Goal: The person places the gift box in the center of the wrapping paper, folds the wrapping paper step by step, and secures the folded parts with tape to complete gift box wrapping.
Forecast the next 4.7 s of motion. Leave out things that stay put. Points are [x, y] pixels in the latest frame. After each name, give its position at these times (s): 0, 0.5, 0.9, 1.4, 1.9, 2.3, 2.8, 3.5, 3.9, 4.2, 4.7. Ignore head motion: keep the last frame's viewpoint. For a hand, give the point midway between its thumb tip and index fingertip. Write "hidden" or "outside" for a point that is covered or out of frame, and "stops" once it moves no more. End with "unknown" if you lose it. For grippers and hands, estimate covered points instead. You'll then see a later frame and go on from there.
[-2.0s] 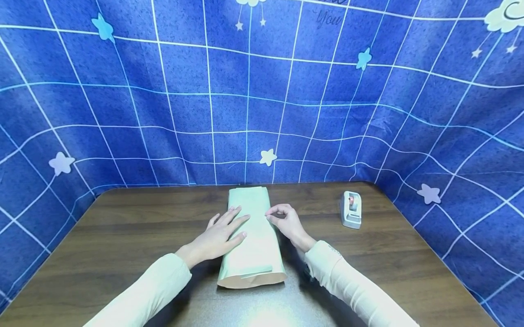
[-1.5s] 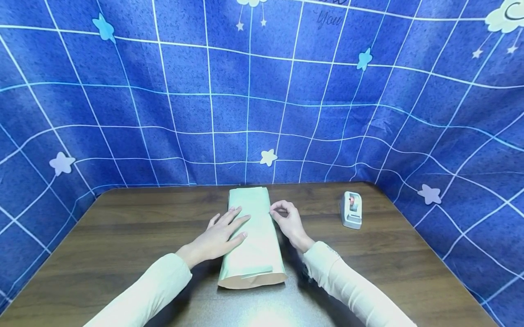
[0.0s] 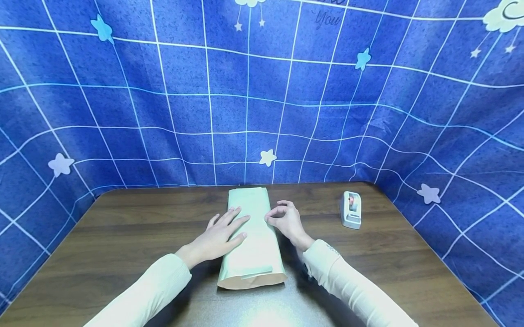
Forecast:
right hand: [261, 218] [261, 218] [260, 214] [260, 214] [258, 218] [260, 228] [262, 233] [259, 235] stops

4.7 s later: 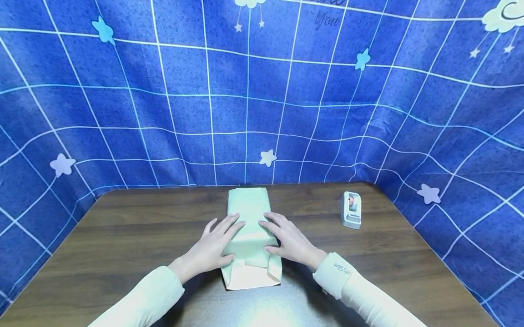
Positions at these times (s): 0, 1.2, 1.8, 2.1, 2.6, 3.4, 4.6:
right hand: [256, 235] [257, 235] [268, 252] [272, 253] [273, 261] [265, 237] [256, 233]

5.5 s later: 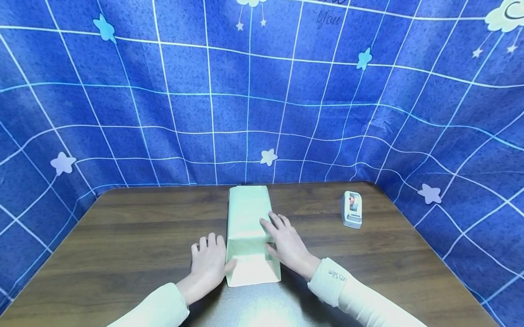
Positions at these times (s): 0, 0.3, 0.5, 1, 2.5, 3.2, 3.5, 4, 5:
left hand: [224, 254] [230, 233] [235, 233] stops

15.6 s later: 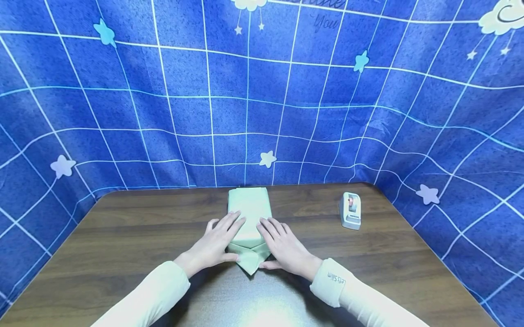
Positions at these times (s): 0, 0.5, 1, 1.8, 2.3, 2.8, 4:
left hand: [237, 239] [238, 242] [239, 237] [238, 236] [235, 237] [241, 231] [240, 227]
right hand: [253, 245] [253, 243] [257, 239] [256, 234] [255, 234] [256, 235] [266, 223]

